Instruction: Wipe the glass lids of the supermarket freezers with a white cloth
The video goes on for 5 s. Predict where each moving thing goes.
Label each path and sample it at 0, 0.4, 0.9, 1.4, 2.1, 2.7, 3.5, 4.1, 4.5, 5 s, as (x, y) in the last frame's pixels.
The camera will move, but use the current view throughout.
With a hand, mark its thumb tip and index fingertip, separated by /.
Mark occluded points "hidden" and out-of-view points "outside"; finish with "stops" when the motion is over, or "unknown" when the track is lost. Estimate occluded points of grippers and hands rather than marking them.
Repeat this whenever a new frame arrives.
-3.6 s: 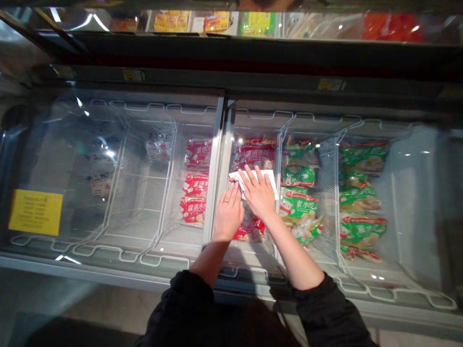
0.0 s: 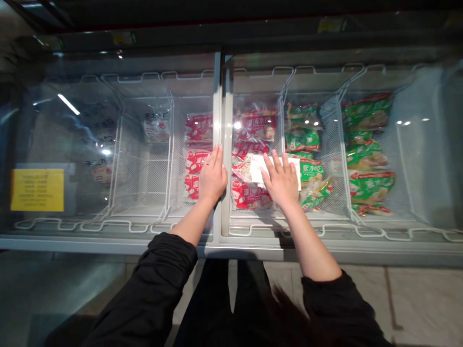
white cloth: (275, 173) (250, 194) (241, 203) (239, 212) (245, 223) (255, 220) (256, 216) (249, 223) (249, 222) (283, 214)
left hand: (221, 167)/(223, 146) (217, 171)/(226, 149) (212, 204)/(220, 184) stops
right hand: (262, 172)/(264, 154) (239, 197)/(234, 181) (227, 205)/(225, 187) (224, 211)/(223, 192) (230, 234)/(225, 214) (239, 232)/(240, 205) (241, 221)/(248, 196) (242, 231)/(236, 209) (237, 229)/(232, 209) (272, 212)/(273, 192)

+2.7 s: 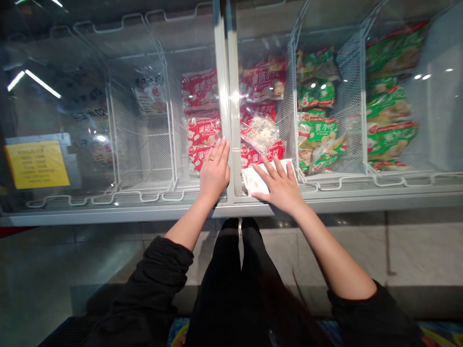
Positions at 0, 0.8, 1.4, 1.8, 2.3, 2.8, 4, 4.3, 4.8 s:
white cloth: (268, 178) (270, 173) (263, 181) (263, 180) (299, 168) (291, 171) (285, 185) (337, 191) (248, 199)
left hand: (223, 164)/(232, 139) (223, 164)/(231, 141) (222, 163)/(231, 141) (223, 164)/(231, 141) (223, 164)/(231, 140) (223, 164)/(231, 140) (222, 165)/(230, 142) (223, 165)/(230, 142) (226, 175)/(234, 155)
right hand: (252, 192)/(252, 164) (254, 181)/(260, 152) (255, 191)/(248, 168) (250, 189)/(244, 168) (286, 168)/(288, 146) (281, 171)/(281, 150) (281, 191)/(266, 175) (349, 200)/(359, 177) (239, 214)/(234, 198)

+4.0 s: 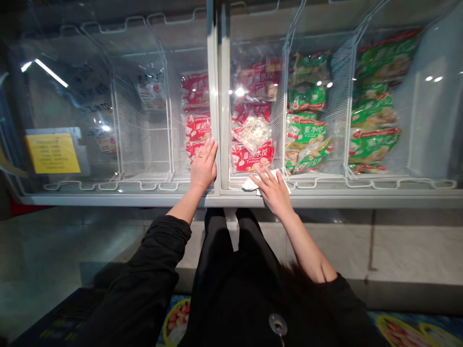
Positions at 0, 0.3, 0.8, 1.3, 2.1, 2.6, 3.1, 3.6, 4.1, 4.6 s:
white cloth: (265, 182) (307, 190) (234, 193) (303, 199) (294, 196) (282, 198) (262, 198) (248, 195) (226, 195) (213, 194)
left hand: (211, 162)/(219, 142) (212, 162)/(219, 142) (214, 171)/(222, 154) (230, 208)/(241, 192) (255, 211)/(261, 193) (251, 214)/(262, 193) (217, 227)/(224, 205) (203, 226)/(213, 205) (181, 214)/(193, 196) (176, 209)/(192, 195)
right hand: (262, 187)/(249, 173) (316, 198)/(326, 179) (226, 205)/(222, 191) (289, 202)/(298, 188) (288, 204)/(288, 188) (280, 207)/(277, 191) (264, 211)/(252, 198) (253, 207)/(239, 196) (229, 209)/(219, 196) (209, 205)/(208, 189)

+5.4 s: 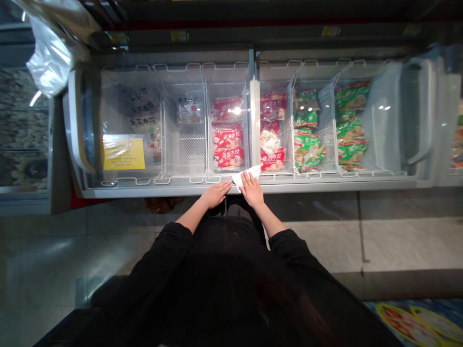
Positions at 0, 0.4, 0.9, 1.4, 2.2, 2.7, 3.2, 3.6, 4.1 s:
white cloth: (247, 177) (244, 172) (246, 169) (250, 157) (240, 151) (243, 146) (241, 140) (245, 136) (248, 125)
left hand: (223, 196)/(232, 186) (224, 197)/(232, 186) (226, 197)/(233, 186) (226, 185)/(233, 175) (226, 152)/(231, 140) (220, 136)/(222, 124) stops
right hand: (241, 186)/(241, 174) (238, 178)/(240, 166) (238, 175)/(239, 163) (243, 165)/(243, 153) (235, 161)/(231, 149) (236, 153)/(235, 141) (234, 148)/(233, 136) (237, 142)/(239, 131) (239, 131)/(242, 121)

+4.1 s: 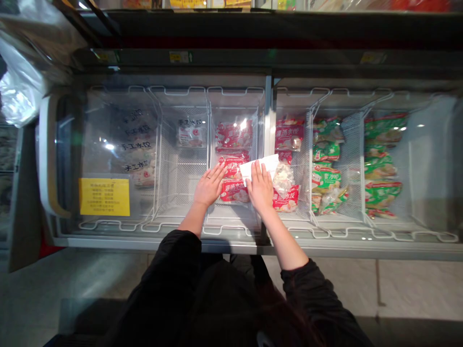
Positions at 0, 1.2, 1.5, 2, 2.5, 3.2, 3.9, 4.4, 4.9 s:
white cloth: (259, 170) (251, 155) (255, 146) (255, 140) (260, 126) (234, 130) (237, 135) (225, 140) (216, 133)
left hand: (220, 181)/(227, 168) (222, 181)/(229, 165) (220, 176)/(226, 163) (223, 145)/(226, 129) (221, 145)/(226, 127) (219, 145)/(223, 132) (231, 148)/(239, 135) (232, 148)/(232, 133) (225, 143)/(227, 125)
right hand: (248, 178)/(252, 163) (241, 165)/(241, 150) (245, 156)/(247, 141) (245, 152)/(245, 137) (250, 137)/(252, 122) (227, 144)/(224, 132) (253, 148)/(256, 133) (247, 138)/(251, 126) (240, 138)/(240, 122)

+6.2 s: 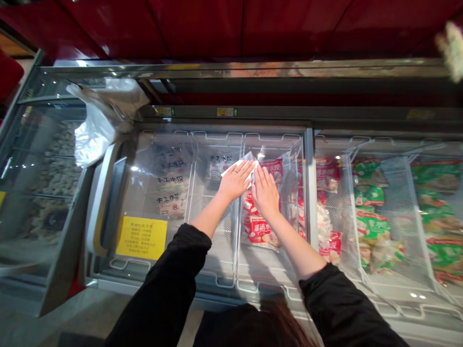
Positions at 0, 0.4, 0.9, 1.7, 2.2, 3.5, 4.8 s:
white cloth: (240, 171) (228, 181) (228, 192) (239, 196) (270, 196) (235, 254) (278, 309)
left hand: (251, 179)/(255, 164) (236, 190)/(238, 171) (237, 200)/(237, 182) (247, 206)/(248, 189) (276, 208)/(281, 191) (247, 264)/(244, 244) (285, 326)/(297, 315)
right hand: (254, 184)/(255, 169) (251, 185)/(252, 172) (254, 186)/(253, 170) (285, 236)/(286, 218) (288, 237)/(287, 218) (289, 248)/(286, 229) (307, 295)/(305, 271)

